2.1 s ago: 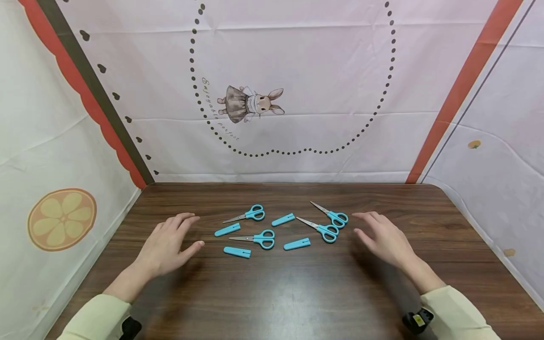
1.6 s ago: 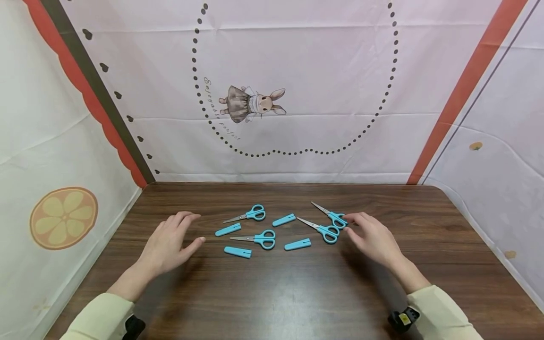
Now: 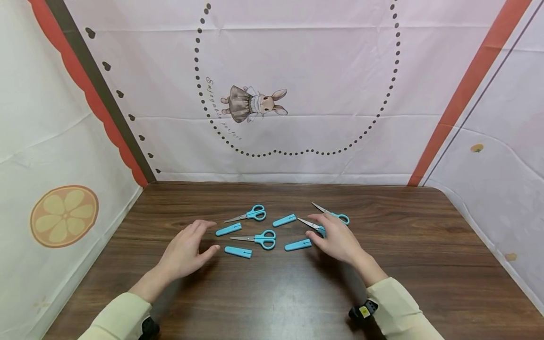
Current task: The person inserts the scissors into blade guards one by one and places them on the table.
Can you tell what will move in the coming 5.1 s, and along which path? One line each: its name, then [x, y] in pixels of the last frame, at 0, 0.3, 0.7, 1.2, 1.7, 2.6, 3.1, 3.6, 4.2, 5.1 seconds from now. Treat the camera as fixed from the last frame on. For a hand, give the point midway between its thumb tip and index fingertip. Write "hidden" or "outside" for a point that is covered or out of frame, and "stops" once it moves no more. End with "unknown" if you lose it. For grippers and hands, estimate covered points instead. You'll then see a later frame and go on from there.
left hand: [213, 237] [216, 239] [219, 241] [226, 245] [229, 249] stops
right hand: [305, 226] [296, 225] [290, 227] [280, 230] [270, 234] [265, 237] [263, 236] stops

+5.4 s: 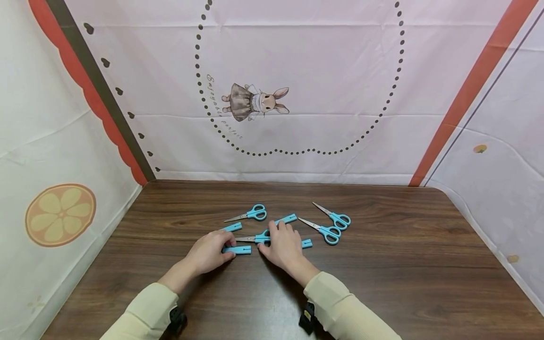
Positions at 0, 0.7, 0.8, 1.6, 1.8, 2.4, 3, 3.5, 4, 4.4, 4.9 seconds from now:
blue-handled scissors: [258, 239] [261, 238] [261, 238] [263, 237] [265, 236] [270, 235] [280, 234] [292, 227] [304, 226] [305, 230] [308, 231]
blue blade guard: [238, 250] [237, 250] [237, 250] [237, 249] [236, 249] [236, 248] [236, 245] [235, 242] [237, 236] [239, 235] [246, 232]
left hand: [231, 253] [232, 254] [232, 253] [231, 252] [231, 253] [231, 252] [231, 248] [229, 245] [230, 239] [234, 238] [240, 235]
right hand: [261, 237] [264, 236] [265, 236] [267, 234] [268, 234] [273, 233] [283, 232] [297, 226] [308, 225] [309, 228] [311, 229]

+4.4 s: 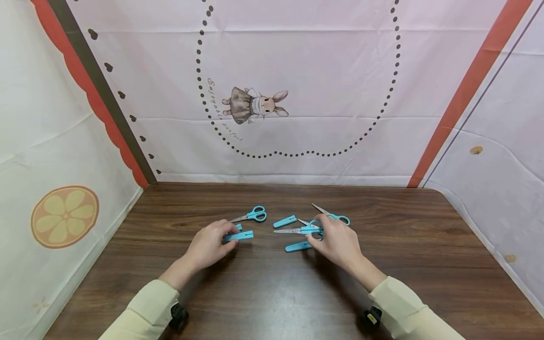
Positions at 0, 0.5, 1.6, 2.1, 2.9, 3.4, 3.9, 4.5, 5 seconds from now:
blue blade guard: [240, 236] [246, 233] [259, 235] [262, 236] [265, 236] [265, 237] [267, 236] stops
left hand: [234, 239] [241, 236] [253, 238] [257, 238] [260, 239] [260, 239] [261, 238] stops

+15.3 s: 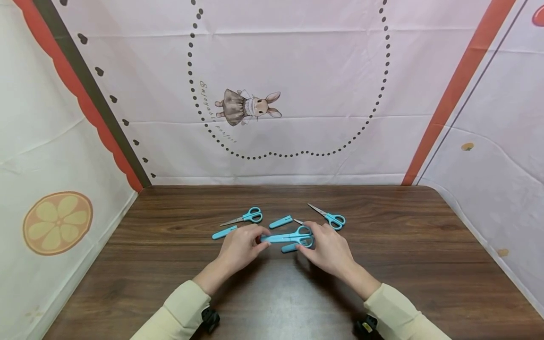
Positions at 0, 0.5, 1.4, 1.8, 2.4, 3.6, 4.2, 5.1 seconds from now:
blue-handled scissors: [294, 237] [288, 239] [276, 242] [271, 243] [267, 243] [259, 242] stops
blue blade guard: [275, 239] [270, 241] [257, 246] [252, 247] [249, 247] [242, 246] stops
left hand: [266, 241] [261, 244] [247, 249] [242, 251] [238, 249] [230, 251] stops
right hand: [298, 237] [292, 238] [278, 240] [273, 241] [269, 240] [262, 241] stops

